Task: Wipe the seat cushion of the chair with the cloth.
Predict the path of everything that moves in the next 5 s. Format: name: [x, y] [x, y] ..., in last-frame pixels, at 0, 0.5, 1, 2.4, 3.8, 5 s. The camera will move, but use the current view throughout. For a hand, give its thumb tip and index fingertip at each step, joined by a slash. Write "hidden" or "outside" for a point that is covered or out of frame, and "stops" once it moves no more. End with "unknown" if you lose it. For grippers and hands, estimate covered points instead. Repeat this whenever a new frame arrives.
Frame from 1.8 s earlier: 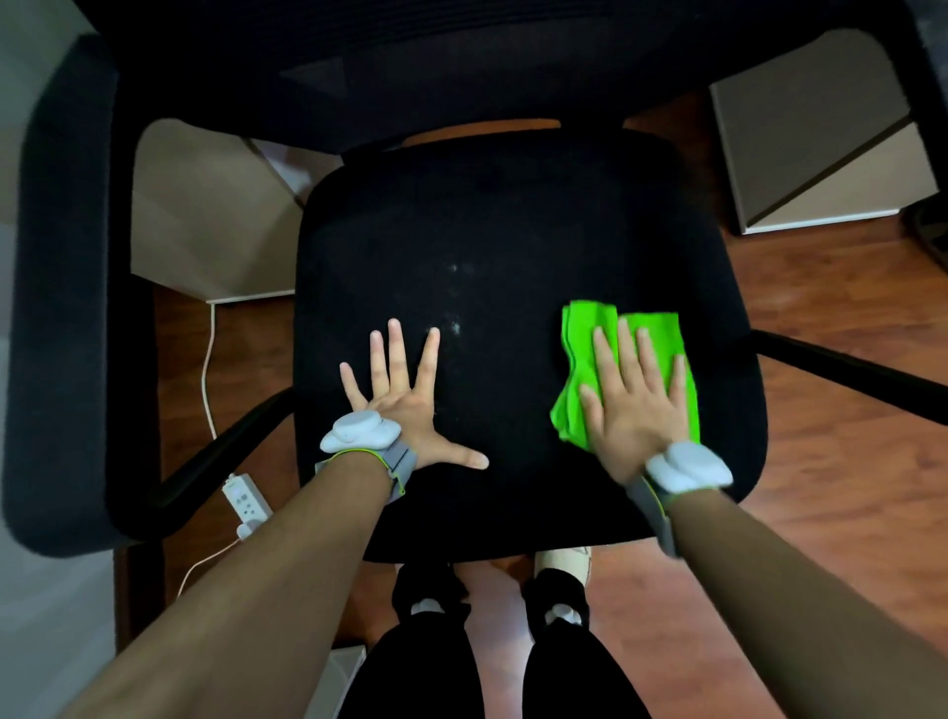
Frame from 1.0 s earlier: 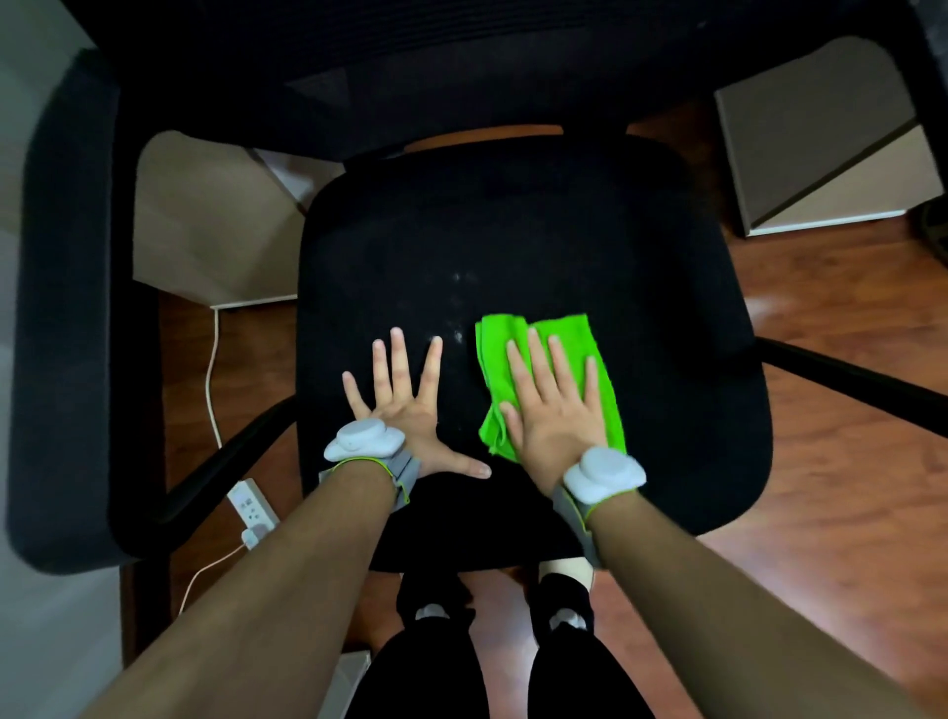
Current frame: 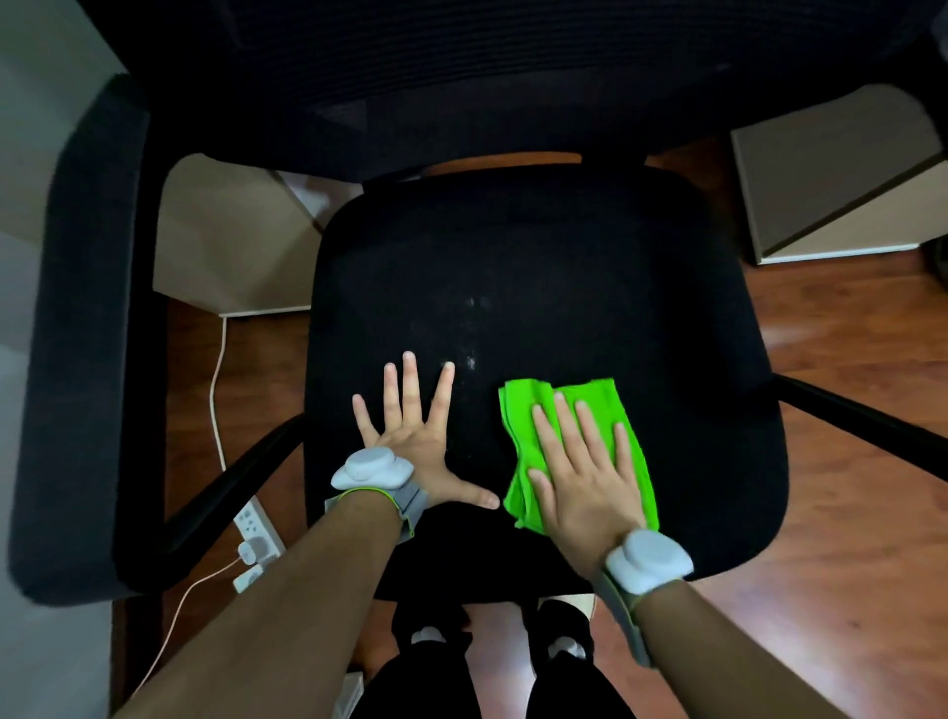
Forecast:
green cleaning cloth: [575, 452] [620, 426] [637, 358] [486, 428] [483, 395] [469, 317]
left hand: [507, 507]/[444, 359] [509, 505]/[444, 358] [508, 505]/[443, 357] [440, 487]/[362, 348] [443, 480]/[365, 346] [449, 475]/[370, 352]
right hand: [534, 469]/[543, 409] [577, 428]/[600, 370] [596, 368]/[615, 314] [449, 448]/[455, 385] [440, 415]/[459, 350] [425, 343]/[437, 274]

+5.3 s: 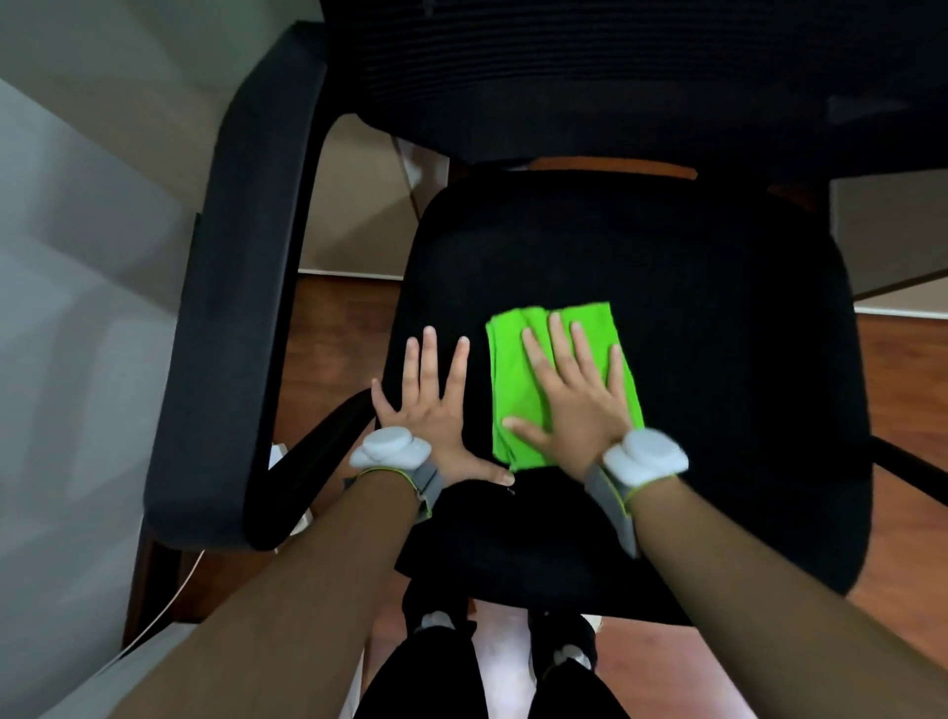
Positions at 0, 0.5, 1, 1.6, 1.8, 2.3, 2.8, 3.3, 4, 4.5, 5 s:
green cleaning cloth: [560, 385] [555, 344] [549, 321] [531, 416] [569, 311] [647, 378] [625, 488] [560, 432] [551, 497] [540, 527] [532, 507]
left hand: [528, 480]/[460, 336] [524, 484]/[462, 337] [525, 465]/[457, 335] [493, 462]/[449, 344] [517, 478]/[456, 338] [519, 483]/[459, 334] [512, 509]/[456, 364] [494, 541]/[454, 382] [491, 534]/[454, 382] [479, 493]/[448, 375] [481, 507]/[456, 381]
right hand: [504, 410]/[532, 323] [501, 375]/[523, 284] [499, 351]/[519, 292] [495, 420]/[499, 358] [537, 327]/[547, 271] [608, 382]/[637, 329] [582, 500]/[601, 437] [505, 447]/[533, 377] [499, 513]/[524, 438] [499, 553]/[501, 485] [497, 534]/[501, 468]

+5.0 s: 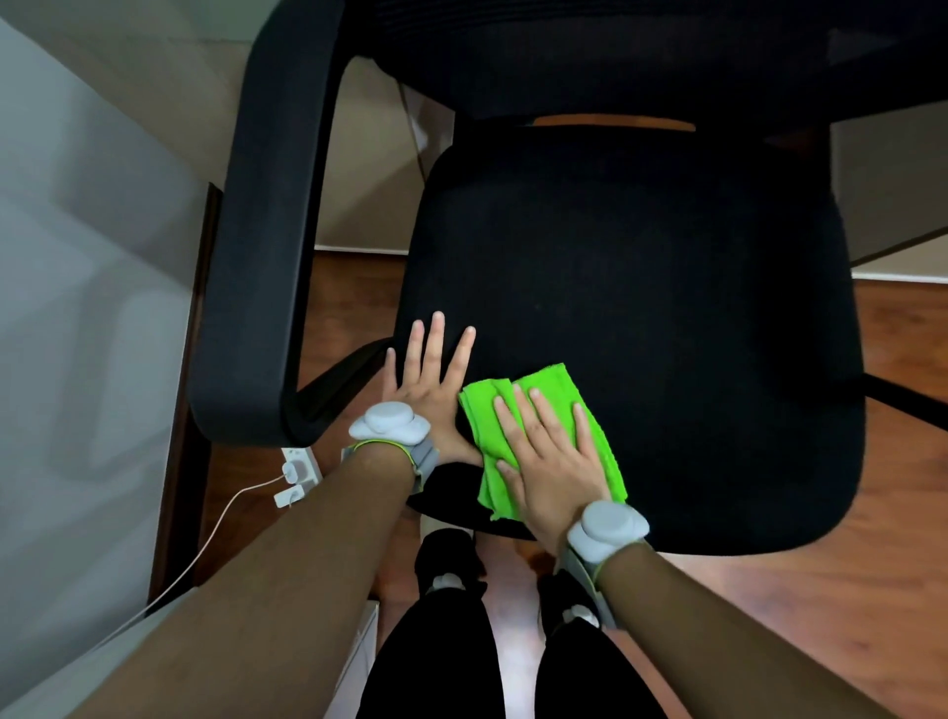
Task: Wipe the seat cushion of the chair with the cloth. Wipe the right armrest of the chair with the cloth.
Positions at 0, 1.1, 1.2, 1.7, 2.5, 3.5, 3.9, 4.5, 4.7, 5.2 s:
green cleaning cloth: [539, 442] [557, 358] [552, 414] [703, 395] [706, 332] [695, 375] [584, 424] [571, 438] [577, 432] [697, 229]
left hand: [491, 447]/[465, 326] [504, 468]/[465, 326] [506, 467]/[464, 326] [506, 467]/[464, 324] [505, 468]/[463, 323] [503, 467]/[461, 321] [503, 465]/[468, 322] [536, 384]/[533, 359] [538, 377]/[529, 364] [596, 191]/[614, 180]
right hand: [507, 467]/[510, 407] [521, 374]/[524, 313] [514, 444]/[511, 380] [660, 394]/[684, 341] [665, 337]/[693, 286] [655, 376]/[677, 322] [536, 437]/[552, 371] [603, 402]/[593, 344] [612, 392]/[602, 370] [799, 248]/[834, 228]

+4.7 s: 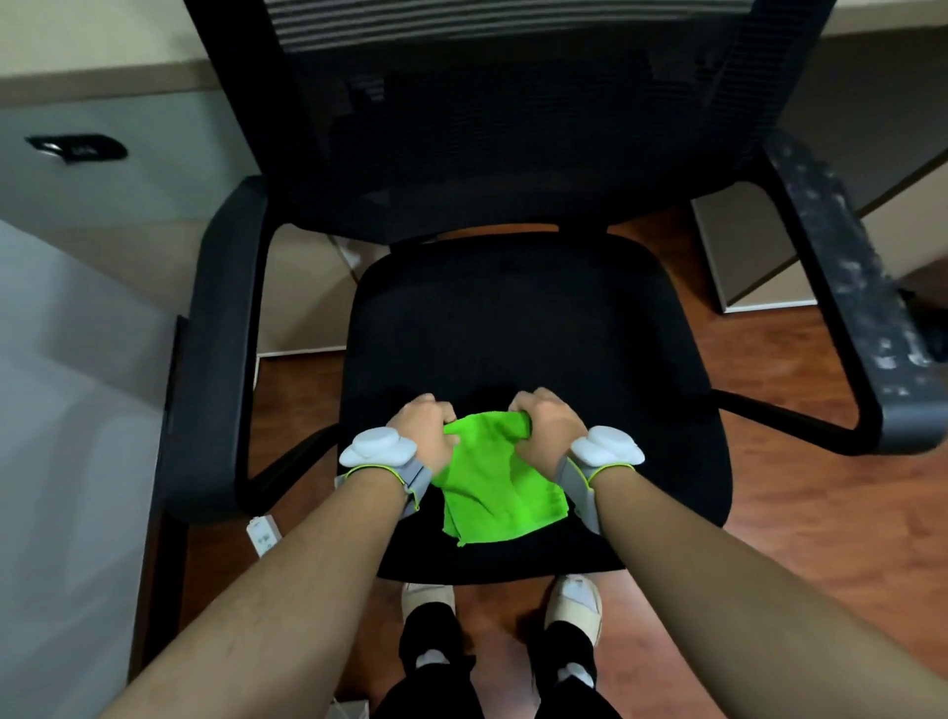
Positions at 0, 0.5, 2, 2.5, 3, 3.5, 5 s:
green cleaning cloth: [496, 474] [490, 317] outside outside [856, 193] [856, 208] [785, 211]
left hand: [458, 434]/[450, 424] [428, 302]/[438, 294] outside outside [777, 197]/[786, 186] [771, 191]/[775, 186] [860, 233]/[841, 187]
right hand: [516, 436]/[507, 420] [553, 320]/[556, 308] outside outside [877, 287]/[870, 279] outside/[944, 249] [882, 256]/[879, 247]

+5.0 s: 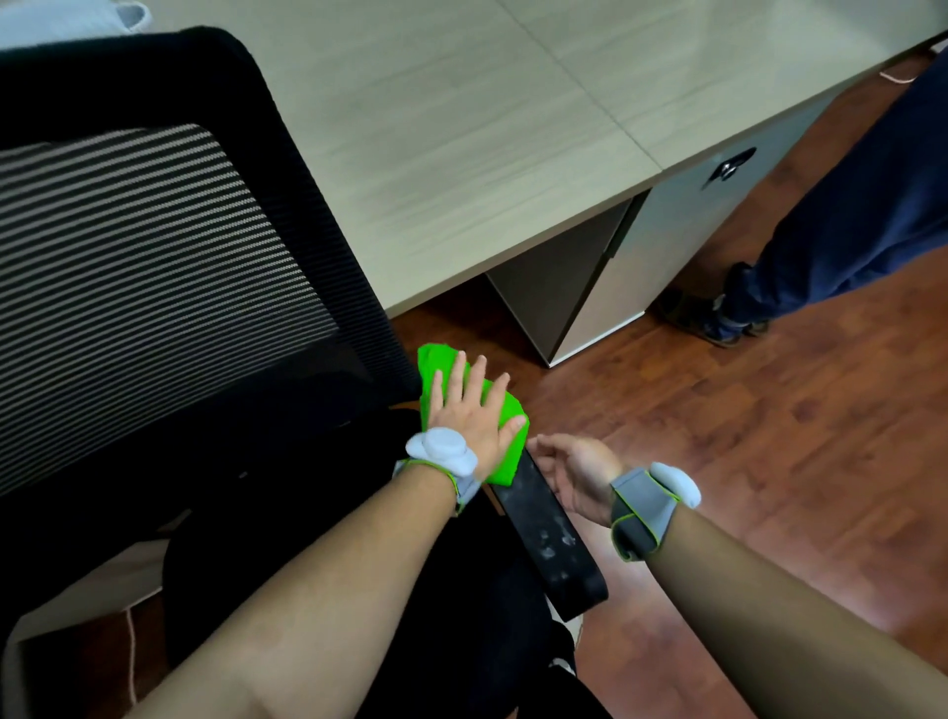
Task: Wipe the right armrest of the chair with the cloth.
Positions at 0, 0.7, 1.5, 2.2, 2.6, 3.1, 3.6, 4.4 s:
green cleaning cloth: [468, 412] [465, 396] [466, 397] [479, 419] [520, 484] [500, 451] [504, 454] [546, 529]
left hand: [520, 418]/[503, 372] [507, 388]/[490, 349] [505, 392]/[498, 358] [526, 427]/[520, 390] [577, 520]/[553, 491] [549, 484]/[531, 453] [542, 484]/[539, 430] [600, 589]/[575, 518]
right hand: [533, 444]/[518, 452] [561, 413]/[502, 464] [578, 422]/[509, 476] [594, 427]/[533, 484] [604, 448]/[534, 501] [613, 453]/[542, 508] [625, 467]/[557, 522] [650, 489]/[576, 547]

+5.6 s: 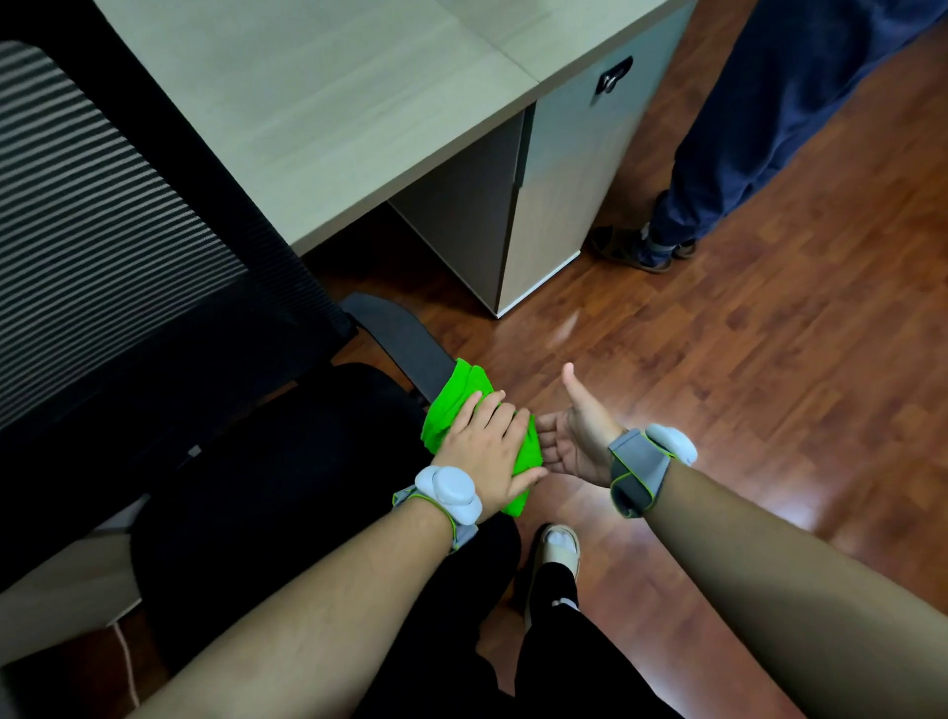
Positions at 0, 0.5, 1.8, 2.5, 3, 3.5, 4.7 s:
green cleaning cloth: [483, 434] [434, 372] [399, 333] [432, 369] [417, 355] [391, 328] [490, 446]
left hand: [544, 472]/[513, 417] [480, 386]/[468, 353] [441, 341]/[432, 315] [471, 381]/[462, 358] [462, 376]/[449, 337] [427, 336]/[419, 303] [532, 495]/[528, 422]
right hand: [562, 370]/[507, 442] [490, 370]/[473, 393] [468, 382]/[472, 410] [493, 413]/[489, 429] [494, 411]/[492, 429] [493, 411]/[499, 431] [531, 404]/[520, 406]

